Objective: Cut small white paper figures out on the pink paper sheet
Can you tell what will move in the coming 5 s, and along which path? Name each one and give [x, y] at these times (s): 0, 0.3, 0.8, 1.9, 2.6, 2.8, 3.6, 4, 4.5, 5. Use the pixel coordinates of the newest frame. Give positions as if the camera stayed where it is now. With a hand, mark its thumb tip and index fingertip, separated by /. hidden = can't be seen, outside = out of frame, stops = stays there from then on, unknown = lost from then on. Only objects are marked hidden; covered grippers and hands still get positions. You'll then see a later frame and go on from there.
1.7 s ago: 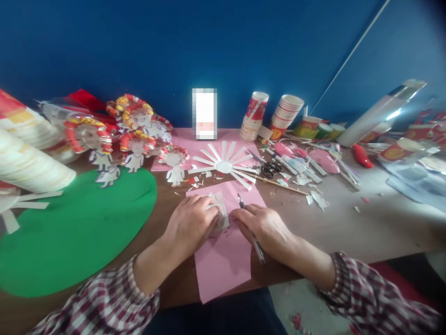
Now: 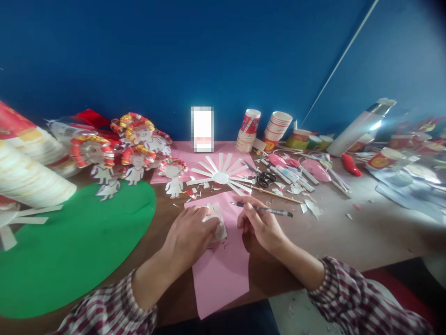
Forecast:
black and clear pen: [263, 208] [253, 214] stops
right hand: [245, 205]/[235, 204] [234, 214]/[235, 219] [232, 216]/[234, 223] stops

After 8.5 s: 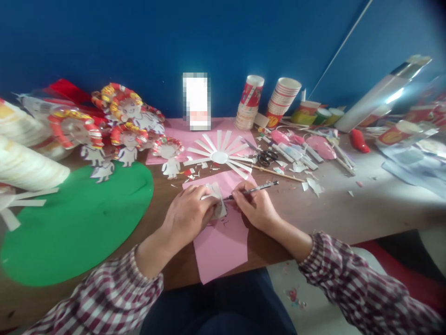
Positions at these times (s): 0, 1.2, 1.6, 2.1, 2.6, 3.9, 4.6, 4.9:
black and clear pen: [252, 190] [249, 190] [246, 189] [244, 192] [247, 191] [242, 194] stops
right hand: [233, 193]/[235, 198] [229, 196]/[230, 195] [227, 193]/[229, 196] [224, 196]/[227, 197] [229, 195]/[230, 199] [224, 196]/[225, 198] stops

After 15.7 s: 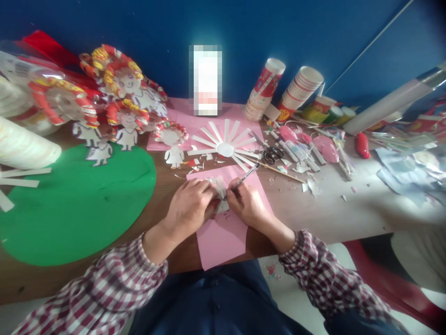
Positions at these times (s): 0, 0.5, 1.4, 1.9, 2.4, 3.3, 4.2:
black and clear pen: [242, 181] [248, 177] [252, 180] [256, 186] [271, 175] [249, 187] [247, 188]
right hand: [229, 192]/[229, 193] [235, 184]/[236, 188] [237, 184]/[239, 188] [238, 190]/[238, 190] [249, 186]/[248, 182] [228, 200]/[230, 198] [228, 200]/[229, 199]

